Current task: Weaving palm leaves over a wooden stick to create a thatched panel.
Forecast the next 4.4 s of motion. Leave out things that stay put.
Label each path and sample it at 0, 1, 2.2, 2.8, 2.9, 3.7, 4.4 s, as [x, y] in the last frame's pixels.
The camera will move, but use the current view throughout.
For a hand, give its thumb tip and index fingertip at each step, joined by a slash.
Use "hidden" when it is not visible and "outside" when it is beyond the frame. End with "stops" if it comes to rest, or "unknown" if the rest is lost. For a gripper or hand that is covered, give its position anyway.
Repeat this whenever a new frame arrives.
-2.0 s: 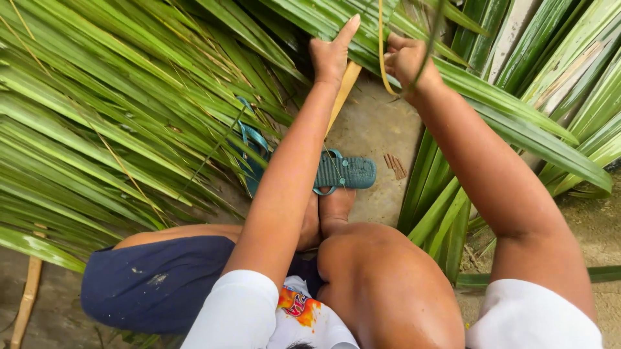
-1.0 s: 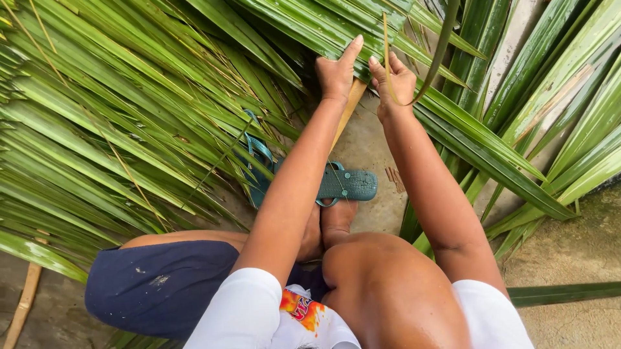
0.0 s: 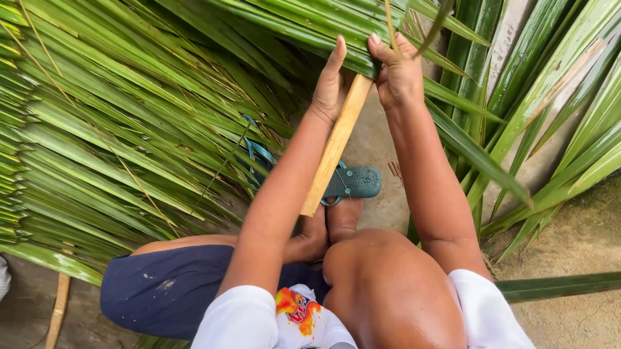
palm leaf thatch panel on a wooden stick: [325, 21] [318, 24] [298, 28] [313, 21] [318, 23] [326, 23] [310, 23]
long thin stitching strip: [419, 53] [417, 62] [360, 70] [397, 63] [401, 65] [439, 52] [405, 41]
left hand: [340, 43]/[368, 39] [345, 43]/[343, 45] [325, 46]/[329, 61] [332, 55]/[336, 47] [310, 54]/[298, 75] [312, 56]/[317, 54] [336, 45]/[337, 62]
right hand: [373, 41]/[374, 33] [376, 38]/[369, 34] [363, 53]/[352, 49] [368, 38]/[365, 47] [374, 35]/[369, 44] [386, 31]/[378, 35] [367, 41]/[363, 48]

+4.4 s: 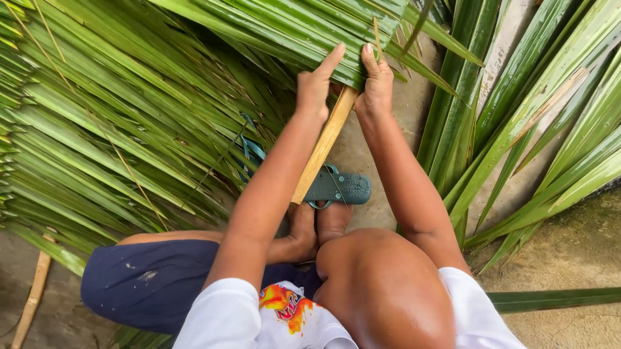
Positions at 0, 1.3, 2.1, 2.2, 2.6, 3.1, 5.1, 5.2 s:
palm leaf thatch panel on a wooden stick: [315, 27] [312, 26] [312, 24] [312, 23] [314, 21] [317, 19] [320, 12] [323, 13]
long thin stitching strip: [406, 50] [392, 67] [392, 87] [384, 91] [388, 88] [387, 85] [361, 68] [442, 206]
left hand: [340, 51]/[339, 67] [335, 41]/[336, 61] [338, 41]/[328, 63] [337, 41]/[320, 67] [342, 37]/[326, 61] [347, 34]/[335, 60] stops
right hand: [369, 49]/[365, 56] [363, 84]/[353, 81] [380, 42]/[379, 49] [379, 42]/[377, 47] [370, 36]/[374, 41] [361, 31]/[361, 37] outside outside

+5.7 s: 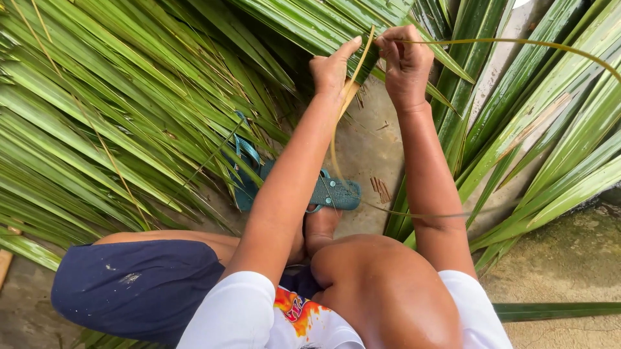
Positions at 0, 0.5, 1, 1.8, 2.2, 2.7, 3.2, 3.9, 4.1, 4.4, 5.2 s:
palm leaf thatch panel on a wooden stick: [330, 21] [333, 21] [333, 22] [333, 13] [334, 16] [335, 15] [334, 18] [332, 21] [331, 21] [330, 23] [342, 1]
long thin stitching strip: [505, 206] [457, 207] [400, 195] [387, 152] [393, 173] [270, 130] [291, 152] [287, 162] [293, 170] [303, 173] [351, 149]
left hand: [353, 41]/[349, 59] [353, 41]/[345, 63] [353, 41]/[350, 57] [356, 31]/[353, 42] [357, 32]/[351, 36] [355, 31]/[350, 39] [355, 37]/[348, 55] [358, 34]/[354, 54] [359, 36]/[354, 58] [356, 36]/[352, 44] [359, 29]/[343, 60]
right hand: [380, 38]/[383, 39] [379, 40]/[377, 40] [374, 35]/[375, 42] [381, 54]/[385, 40] [385, 43]/[374, 52] [370, 49]/[372, 57] [371, 46]/[376, 57] [366, 50]/[370, 62] [365, 49]/[369, 60] [365, 51]/[364, 65] [360, 66]/[358, 64]

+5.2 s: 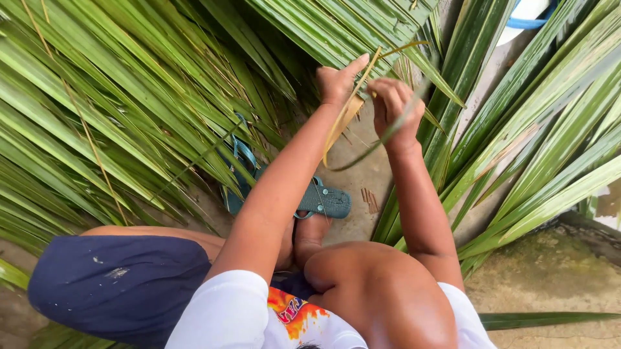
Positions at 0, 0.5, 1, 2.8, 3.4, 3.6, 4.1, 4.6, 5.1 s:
palm leaf thatch panel on a wooden stick: [349, 27] [360, 5] [352, 10] [340, 28] [334, 28] [329, 33] [327, 32] stops
long thin stitching strip: [354, 163] [428, 185] [403, 32] [389, 89] [368, 64] [325, 140] [361, 62] [331, 118] [318, 109]
left hand: [362, 55]/[345, 80] [366, 48]/[345, 73] [353, 37]/[342, 64] [341, 43]/[352, 39] [350, 50]/[333, 77] [350, 54]/[340, 69] [348, 64]/[343, 80] [349, 60]/[334, 74] [346, 60]/[341, 67]
right hand: [369, 88]/[368, 85] [425, 235]/[433, 209] outside outside [359, 93]/[356, 88] [335, 164]/[330, 157] [347, 97]/[345, 102] [331, 132]/[335, 152] [327, 146]/[329, 159]

